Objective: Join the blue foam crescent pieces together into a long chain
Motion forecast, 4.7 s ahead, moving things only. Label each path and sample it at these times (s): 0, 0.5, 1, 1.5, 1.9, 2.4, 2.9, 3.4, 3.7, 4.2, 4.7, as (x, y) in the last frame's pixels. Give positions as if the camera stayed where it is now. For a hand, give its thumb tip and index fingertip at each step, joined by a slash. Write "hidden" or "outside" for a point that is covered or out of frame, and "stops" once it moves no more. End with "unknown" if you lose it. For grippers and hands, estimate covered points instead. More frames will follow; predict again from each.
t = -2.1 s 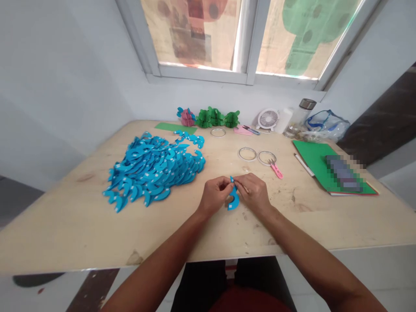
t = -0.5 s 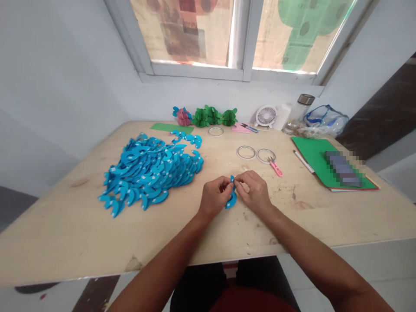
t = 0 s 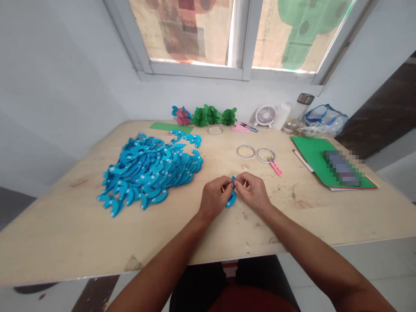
blue foam double-crescent piece: (233, 194) (233, 194) (233, 194) (232, 193) (233, 194) (231, 190) (230, 187) (233, 185) (235, 182) stops
left hand: (232, 185)/(235, 188) (232, 185)/(235, 188) (232, 185)/(235, 188) (233, 185)/(234, 187) (233, 186)/(236, 188) (231, 182)/(230, 184) (230, 178)/(229, 183) (227, 175)/(228, 179) (224, 175)/(226, 178) (173, 166)/(175, 163) (160, 173)/(162, 172)
right hand: (236, 183)/(236, 186) (236, 183)/(236, 187) (237, 183)/(237, 187) (238, 183)/(236, 186) (238, 183)/(237, 187) (243, 178)/(240, 177) (237, 180)/(236, 185) (233, 182)/(237, 190) (234, 180)/(238, 187) stops

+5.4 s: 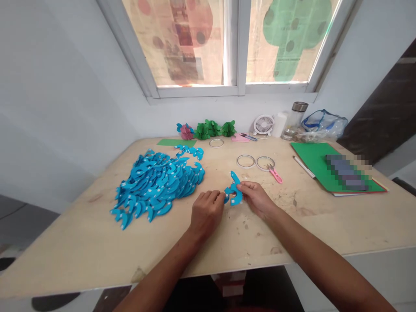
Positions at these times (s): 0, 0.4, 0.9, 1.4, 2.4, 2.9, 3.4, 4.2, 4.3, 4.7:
blue foam double-crescent piece: (228, 192) (228, 197) (228, 191) (238, 186) (234, 185) stops
left hand: (223, 200)/(226, 199) (223, 196)/(224, 193) (227, 193)/(223, 194) (236, 188)/(234, 190) (231, 187)/(230, 190) (230, 188)/(230, 190) (230, 188)/(230, 191) (231, 189)/(229, 189) (231, 188)/(229, 185) (231, 188)/(232, 184)

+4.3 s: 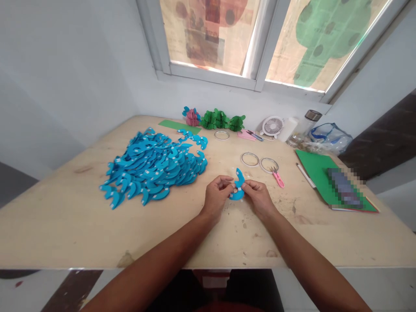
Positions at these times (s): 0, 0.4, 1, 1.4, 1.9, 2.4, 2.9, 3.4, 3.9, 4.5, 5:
blue foam double-crescent piece: (239, 185) (240, 185) (241, 186) (240, 186) (240, 187) (240, 187) (241, 187) (240, 189) (239, 196) stops
blue foam double-crescent piece: (239, 185) (239, 184) (240, 186) (240, 186) (240, 187) (240, 187) (241, 187) (240, 189) (239, 196) stops
right hand: (241, 185)/(239, 189) (241, 184)/(241, 190) (241, 184)/(239, 190) (243, 183)/(242, 193) (243, 183)/(242, 193) (241, 185)/(239, 191) (241, 185)/(240, 192) (242, 185)/(240, 192) (240, 192)/(237, 198) stops

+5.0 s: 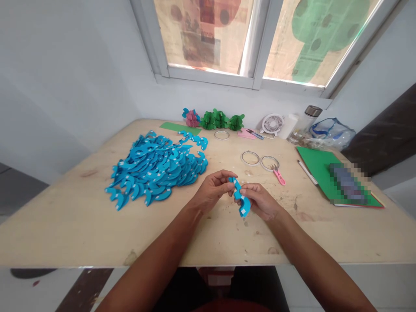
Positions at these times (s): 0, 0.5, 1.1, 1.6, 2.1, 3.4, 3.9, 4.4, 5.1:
left hand: (236, 186)/(236, 179) (235, 188)/(235, 182) (234, 189)/(234, 182) (234, 189)/(234, 183) (234, 188)/(233, 182) (238, 192)/(237, 187) (238, 192)/(238, 187) (239, 193)/(238, 188) (239, 191)/(240, 184)

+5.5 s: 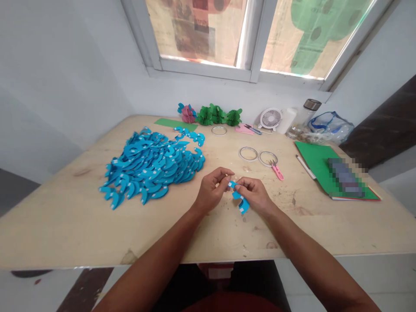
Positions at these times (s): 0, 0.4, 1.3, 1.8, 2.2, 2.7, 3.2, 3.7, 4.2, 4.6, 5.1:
left hand: (233, 178)/(234, 178) (232, 177)/(234, 175) (231, 177)/(230, 174) (229, 177)/(229, 175) (231, 179)/(233, 181) (231, 180)/(233, 181) (231, 180)/(233, 180) (233, 181)/(234, 180) (231, 180)/(234, 181) (229, 178)/(232, 180) (230, 184)/(232, 188)
right hand: (234, 186)/(236, 193) (235, 186)/(235, 191) (234, 186)/(234, 189) (233, 186)/(233, 190) (234, 185)/(233, 188) (235, 182)/(233, 189) (236, 182)/(234, 186) (238, 182)/(232, 186) (237, 183)/(231, 185) (237, 182)/(233, 186) (239, 181)/(237, 185)

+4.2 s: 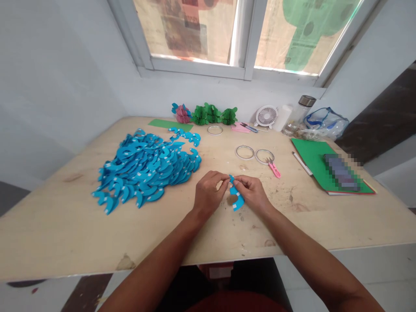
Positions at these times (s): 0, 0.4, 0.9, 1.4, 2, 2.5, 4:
blue foam double-crescent piece: (235, 192) (236, 191) (238, 190) (238, 188) (238, 187) (237, 186) (232, 180)
blue foam double-crescent piece: (235, 192) (235, 191) (237, 189) (238, 187) (238, 186) (237, 186) (232, 180)
left hand: (227, 180)/(231, 180) (225, 178)/(228, 180) (227, 184)/(229, 187) (231, 181)/(230, 192) (236, 185)/(236, 195) (236, 187)/(234, 193) (234, 183)/(229, 187)
right hand: (234, 183)/(228, 184) (234, 181)/(230, 185) (235, 180)/(234, 184) (237, 178)/(234, 181) (238, 177)/(234, 178) (237, 178)/(233, 179) (234, 180)/(232, 183)

